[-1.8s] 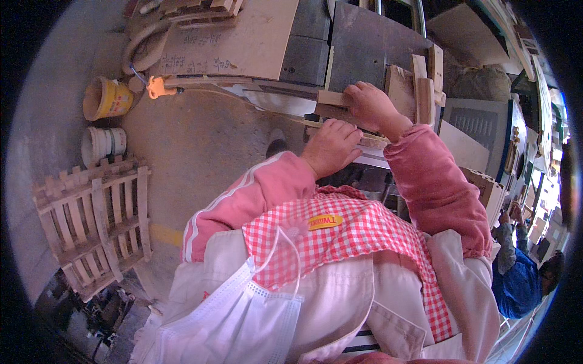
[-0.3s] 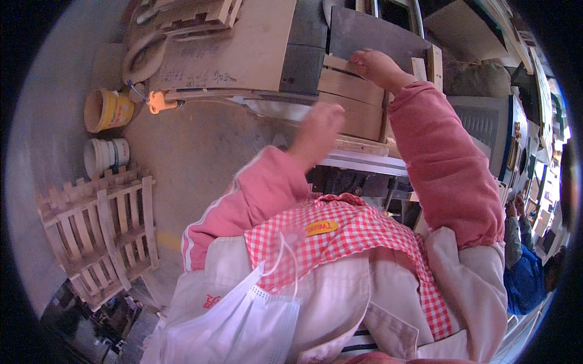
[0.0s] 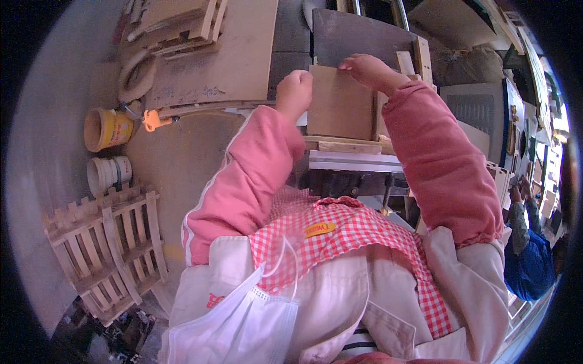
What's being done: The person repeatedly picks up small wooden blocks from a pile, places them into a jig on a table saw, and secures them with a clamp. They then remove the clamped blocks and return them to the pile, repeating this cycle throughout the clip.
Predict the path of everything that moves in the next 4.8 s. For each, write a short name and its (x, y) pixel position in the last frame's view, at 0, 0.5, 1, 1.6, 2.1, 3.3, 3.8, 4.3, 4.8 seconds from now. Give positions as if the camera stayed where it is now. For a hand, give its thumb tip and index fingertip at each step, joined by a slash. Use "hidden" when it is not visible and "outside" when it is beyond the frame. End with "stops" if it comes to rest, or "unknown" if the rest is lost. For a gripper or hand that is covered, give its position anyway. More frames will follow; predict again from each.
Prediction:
wooden push block with handle: (407, 67) (407, 67) (407, 67) (407, 67) (407, 67) (415, 87) (349, 78) (340, 83) (335, 95)
left hand: (305, 72)/(304, 74) (296, 94)/(298, 98) (301, 63)/(299, 65) (295, 83)/(299, 87) (297, 98)/(296, 99) (301, 65)/(299, 65) (303, 69)/(299, 65) stops
right hand: (350, 71)/(342, 68) (419, 75)/(415, 64) (344, 79)/(332, 68) (433, 91)/(433, 77) (431, 97)/(435, 83) (415, 83)/(421, 63) (347, 71)/(350, 58) (337, 66)/(343, 60) (331, 77)/(338, 74)

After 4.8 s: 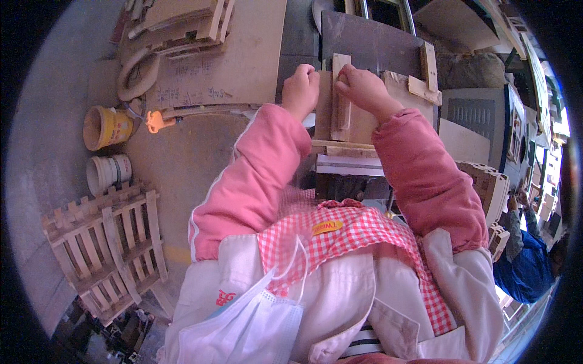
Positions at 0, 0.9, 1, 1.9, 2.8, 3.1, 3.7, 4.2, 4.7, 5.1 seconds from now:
bunch of thin wooden slats: (351, 110) (351, 110) (351, 110) (351, 110) (351, 110) (351, 110) (351, 110) (349, 110) (350, 90) (349, 78)
wooden push block with handle: (342, 100) (341, 101) (340, 101) (341, 101) (339, 100) (338, 100) (339, 100) (340, 97) (339, 77) (339, 64)
dark sliding saw table with wooden jig and clamp: (376, 86) (376, 86) (376, 86) (376, 86) (376, 86) (376, 86) (376, 86) (378, 83) (377, 65) (376, 53)
left hand: (314, 71)/(310, 69) (313, 83)/(312, 85) (313, 85)/(311, 88) (308, 106)/(310, 108) (303, 89)/(303, 87) (309, 78)/(308, 81) (310, 110)/(304, 102) (353, 177)/(364, 147) (357, 157)/(365, 126) (358, 142)/(366, 110)
right hand: (338, 81)/(345, 78) (338, 76)/(342, 80) (338, 75)/(341, 78) (337, 75)/(340, 78) (338, 76)/(343, 78) (336, 77)/(341, 78) (333, 87)/(344, 79) (335, 89)/(345, 77) (334, 68)/(345, 58) (334, 55)/(345, 45)

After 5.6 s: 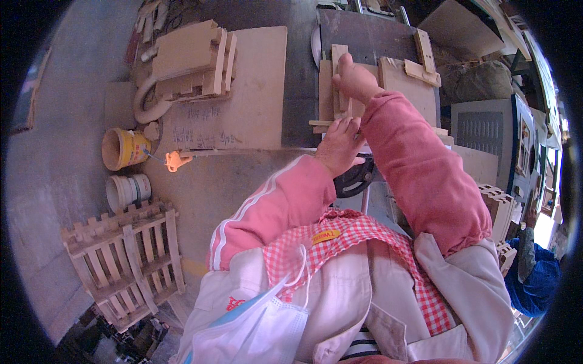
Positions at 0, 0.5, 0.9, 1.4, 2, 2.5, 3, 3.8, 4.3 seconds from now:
bunch of thin wooden slats: (352, 98) (352, 82) (351, 68) (351, 60) (352, 79) (350, 135) (348, 156) (347, 152) (349, 157)
wooden push block with handle: (342, 85) (341, 66) (340, 53) (339, 44) (341, 64) (353, 122) (421, 156) (419, 152) (419, 152)
dark sliding saw table with wooden jig and clamp: (375, 73) (374, 58) (374, 46) (372, 38) (375, 57) (378, 117) (376, 133) stops
left hand: (363, 162)/(369, 129) (366, 141)/(371, 108) (366, 128)/(370, 93) (366, 115)/(369, 83) (367, 137)/(369, 108) (356, 204)/(364, 177) (315, 136)/(311, 130) (318, 135)/(311, 128) (324, 149)/(315, 147)
right hand: (337, 75)/(347, 65) (335, 58)/(346, 48) (335, 46)/(345, 36) (334, 37)/(344, 29) (336, 57)/(347, 47) (351, 107)/(358, 97) (410, 134)/(406, 122) (346, 117)/(344, 112) (345, 130)/(342, 123)

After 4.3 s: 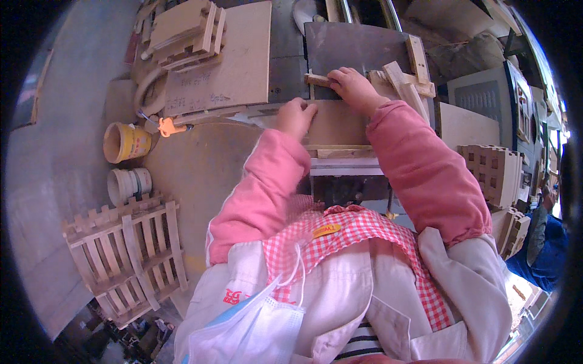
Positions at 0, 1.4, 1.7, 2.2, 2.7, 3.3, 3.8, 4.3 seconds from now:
bunch of thin wooden slats: (339, 114) (337, 118) (335, 111) (328, 109) (245, 79) (185, 44) (187, 44) (187, 49)
left hand: (313, 107)/(304, 108) (317, 136)/(306, 130) (290, 95)/(294, 90) (316, 113)/(309, 98) (212, 87)/(209, 77) (165, 51)/(166, 57) (164, 52)/(166, 55) (167, 59)/(162, 61)
right hand: (332, 87)/(329, 82) (336, 118)/(329, 100) (339, 121)/(331, 100) (350, 119)/(347, 103) (281, 84)/(284, 69) (208, 33)/(220, 34) (206, 39)/(223, 36) (212, 45)/(225, 39)

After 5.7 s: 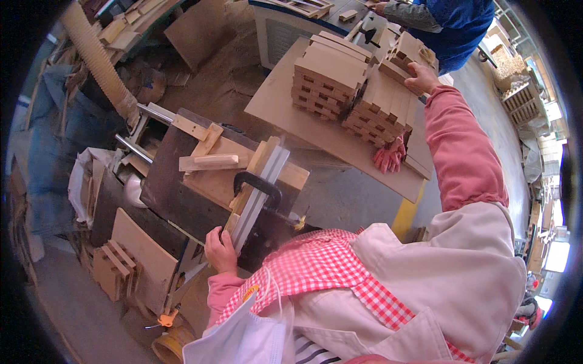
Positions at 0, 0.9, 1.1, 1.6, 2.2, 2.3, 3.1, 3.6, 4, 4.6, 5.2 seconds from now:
orange air blow gun: (167, 320) (167, 320) (167, 320) (167, 320) (166, 323) (167, 330) (194, 258) (172, 277) (196, 272) (164, 333) (167, 321)
bunch of thin wooden slats: (401, 73) (393, 37) (266, 99) (199, 229) (215, 193) (216, 182) (246, 156) (238, 165) (238, 172) (195, 226) (199, 231)
left hand: (224, 232)/(220, 228) (229, 225)/(227, 227) (218, 234)/(221, 241) (192, 304)/(194, 305) (171, 317)/(169, 318) (172, 325)/(170, 325) (210, 259)/(202, 261) (189, 273)/(185, 277) (211, 272)/(203, 268) (166, 326)/(167, 327) (186, 314)/(185, 314)
right hand: (407, 81)/(408, 65) (403, 56)/(398, 40) (293, 111)/(275, 98) (214, 226)/(206, 219) (228, 203)/(222, 198) (228, 194)/(222, 189) (253, 169)/(245, 161) (248, 178)/(237, 169) (247, 185)/(238, 177) (210, 220)/(200, 215) (205, 223)/(200, 220)

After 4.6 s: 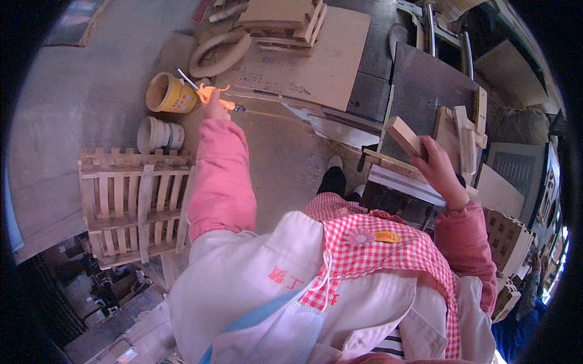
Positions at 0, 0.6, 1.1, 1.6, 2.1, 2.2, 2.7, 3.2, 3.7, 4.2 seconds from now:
orange air blow gun: (210, 95) (234, 96) stops
bunch of thin wooden slats: (406, 138) (384, 130) (398, 134) (396, 138) (399, 136) (399, 136) (400, 132) stops
left hand: (215, 92)/(213, 92) (247, 116)/(243, 112) (344, 129)/(348, 126) (348, 131)/(351, 129) (348, 134)/(351, 131) (349, 133)/(351, 131) (352, 132)/(354, 130) (362, 130)/(362, 128) (371, 107)/(370, 107) (378, 95)/(373, 95)
right hand: (416, 158)/(418, 143) (394, 138)/(395, 131) (408, 139)/(407, 128) (407, 135)/(405, 125) (411, 125)/(409, 117) (411, 124)/(409, 116) (410, 114)/(408, 107) (412, 103)/(409, 98) (422, 108)/(415, 100) (477, 128)/(477, 117)

